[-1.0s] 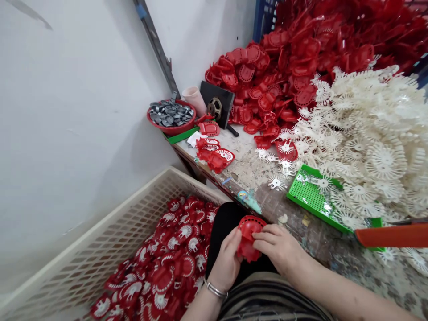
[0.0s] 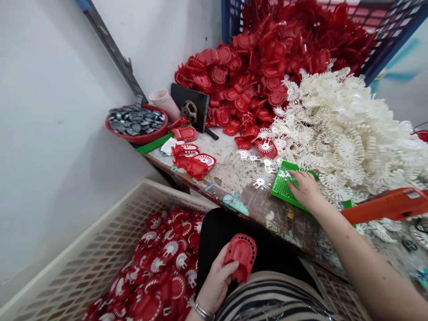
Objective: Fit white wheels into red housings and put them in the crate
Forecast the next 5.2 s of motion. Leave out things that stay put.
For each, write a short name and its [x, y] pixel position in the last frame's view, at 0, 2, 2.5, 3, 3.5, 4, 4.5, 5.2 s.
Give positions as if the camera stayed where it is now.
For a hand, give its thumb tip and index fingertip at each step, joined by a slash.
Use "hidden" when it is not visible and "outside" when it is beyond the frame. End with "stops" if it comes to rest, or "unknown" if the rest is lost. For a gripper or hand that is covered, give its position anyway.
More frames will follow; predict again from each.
red plastic housing: [241, 256] [254, 255] [255, 258] [255, 259] [255, 259] [252, 257] [250, 255] [247, 255]
white spoked wheel: hidden [285, 258] [257, 247] [256, 247] [255, 249] [250, 247] [249, 246] [247, 246]
left hand: [239, 260]/[237, 241] [240, 248]/[247, 240] [248, 253]/[252, 241] [251, 259]/[251, 244] [258, 265]/[250, 242] [247, 251]/[247, 239] [248, 253]/[243, 237] [245, 250]/[241, 236]
right hand: [290, 181]/[287, 174] [286, 261]/[273, 242] [259, 251]/[252, 235] [258, 254]/[252, 234] [256, 255]/[250, 237] [259, 253]/[249, 235] [253, 255]/[249, 235] [253, 259]/[248, 235]

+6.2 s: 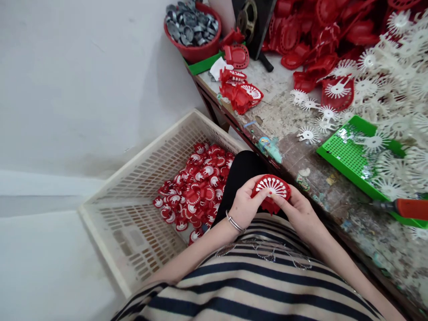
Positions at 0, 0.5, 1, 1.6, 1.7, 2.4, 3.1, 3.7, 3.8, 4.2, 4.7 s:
red plastic housing: [271, 193] [271, 199] [265, 126] stops
white spoked wheel: [271, 187] [271, 193] [270, 120] stops
red plastic housing: [338, 94] [338, 94] [338, 94] [336, 73] [337, 74] [390, 88] [364, 123] [361, 131] [318, 152] [293, 167] [285, 179]
white pronged wheel: [338, 90] [338, 90] [338, 90] [342, 64] [342, 66] [393, 81] [380, 107] [366, 134] [320, 153] [297, 180] [284, 188]
left hand: [269, 189]/[267, 177] [274, 192]/[275, 180] [251, 184]/[253, 180] [252, 185]/[254, 184] [251, 184]/[254, 183] [257, 191]/[255, 186] [278, 191]/[277, 185] [294, 175]/[298, 169] [290, 159]/[304, 161] [281, 169]/[283, 163] [274, 166]/[289, 172]
right hand: [274, 193]/[271, 187] [278, 189]/[273, 185] [272, 112]/[270, 113] [315, 87]/[345, 64] [317, 88]/[345, 64] [357, 104]/[399, 72] [358, 149]/[352, 117] [346, 160]/[344, 132] [316, 175]/[308, 151] [298, 188]/[300, 161] [288, 186]/[284, 181]

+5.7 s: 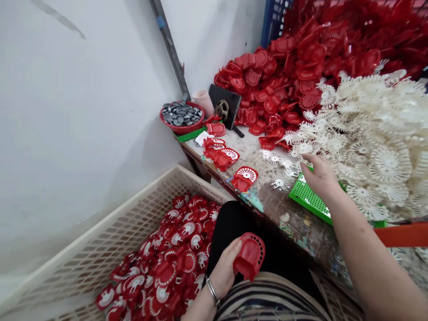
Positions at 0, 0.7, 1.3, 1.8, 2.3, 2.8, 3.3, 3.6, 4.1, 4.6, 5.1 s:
red plastic housing: [249, 256] [244, 248] [245, 247] [245, 247] [245, 246] [245, 240] [253, 243] [249, 241] [251, 241] [249, 249] [247, 252]
white spoked wheel: hidden hidden hidden hidden hidden [244, 230] [254, 231] [248, 234] [249, 234] [249, 242] [248, 243]
left hand: [243, 240]/[248, 237] [231, 233]/[240, 233] [234, 233]/[242, 232] [234, 233]/[241, 232] [237, 233]/[243, 233] [225, 226]/[243, 221] [240, 230]/[248, 225] [243, 233]/[246, 224] [245, 236]/[244, 222] [247, 238]/[247, 231] [246, 241]/[244, 233]
right hand: [302, 164]/[300, 157] [313, 144]/[316, 143] [319, 142]/[323, 142] [323, 148]/[333, 140] unknown

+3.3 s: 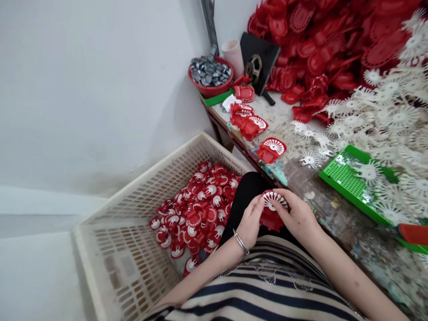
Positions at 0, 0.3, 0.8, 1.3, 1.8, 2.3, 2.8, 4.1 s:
red plastic housing: [273, 210] [269, 207] [270, 208] [267, 215] [265, 216] [268, 209] [271, 208] [274, 212]
white spoked wheel: [275, 201] [269, 201] [270, 202] [268, 209] [267, 209] [269, 199] [272, 200] [274, 204]
white pronged wheel: [309, 159] [309, 159] [309, 159] [306, 159] [307, 159] [273, 203] [274, 206] [275, 210]
left hand: [262, 197]/[269, 195] [264, 200]/[266, 193] [266, 203]/[265, 191] [267, 205]/[266, 200] [266, 207]/[264, 201] [262, 197]/[264, 194] [259, 197]/[264, 195] [266, 196]/[269, 197]
right hand: [274, 199]/[271, 193] [276, 203]/[273, 189] [273, 206]/[270, 200] [304, 162]/[306, 156] [317, 159]/[312, 156] [277, 213]/[277, 214] [282, 219]/[280, 222] [274, 225]/[280, 204]

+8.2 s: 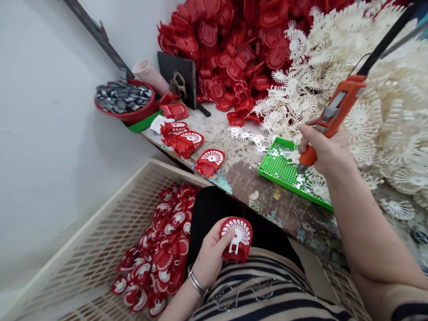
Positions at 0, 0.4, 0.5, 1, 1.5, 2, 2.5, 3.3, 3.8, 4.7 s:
red plastic housing: [235, 240] [238, 230] [237, 228] [235, 227] [236, 221] [236, 220] [236, 220] [240, 225] [282, 201] [301, 190]
white spoked wheel: [237, 231] [239, 222] [238, 221] [236, 219] [237, 214] [237, 214] [237, 215] [240, 220] [282, 197] [302, 185]
white pronged wheel: [237, 236] [239, 227] [238, 226] [236, 224] [237, 218] [237, 218] [237, 218] [240, 224] [281, 200] [301, 188]
orange electric screwdriver: [331, 119] [331, 118] [329, 121] [317, 125] [315, 126] [316, 126] [317, 128] [326, 118] [391, 106] [420, 99]
left hand: [237, 230]/[235, 222] [238, 222]/[235, 214] [236, 220]/[234, 213] [234, 217]/[231, 212] [236, 211]/[230, 208] [236, 210]/[230, 207] [236, 211]/[230, 208] [238, 217]/[236, 212] [281, 198]/[287, 187] [304, 186]/[308, 176]
right hand: [300, 128]/[309, 125] [296, 131]/[304, 129] [294, 132]/[301, 130] [282, 137]/[288, 135] [278, 138]/[284, 137] [273, 140]/[281, 137] [272, 141]/[280, 138] [282, 134]/[288, 131] [357, 98]/[356, 106] [376, 91]/[372, 101]

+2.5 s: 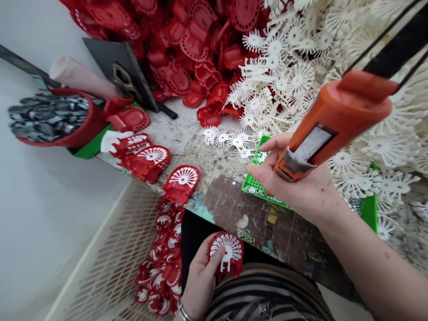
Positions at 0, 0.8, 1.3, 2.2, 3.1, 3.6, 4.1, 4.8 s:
red plastic housing: [227, 254] [231, 262] [276, 252] [305, 228] [304, 236] [299, 238] [296, 239] [288, 239]
white spoked wheel: [227, 246] [231, 254] [277, 245] [306, 220] [304, 229] [300, 230] [297, 233] [287, 229]
white pronged wheel: [227, 251] [231, 260] [275, 251] [303, 226] [302, 234] [298, 235] [295, 238] [286, 235]
orange electric screwdriver: [323, 131] [345, 118] hidden hidden hidden hidden hidden hidden
left hand: [223, 246]/[220, 235] [226, 255]/[227, 241] [274, 248]/[282, 226] [308, 223]/[313, 204] [305, 232]/[311, 212] [301, 234]/[304, 213] [298, 235]/[304, 214] [288, 229]/[287, 210]
right hand: [245, 170]/[261, 155] [257, 161]/[270, 145] unknown

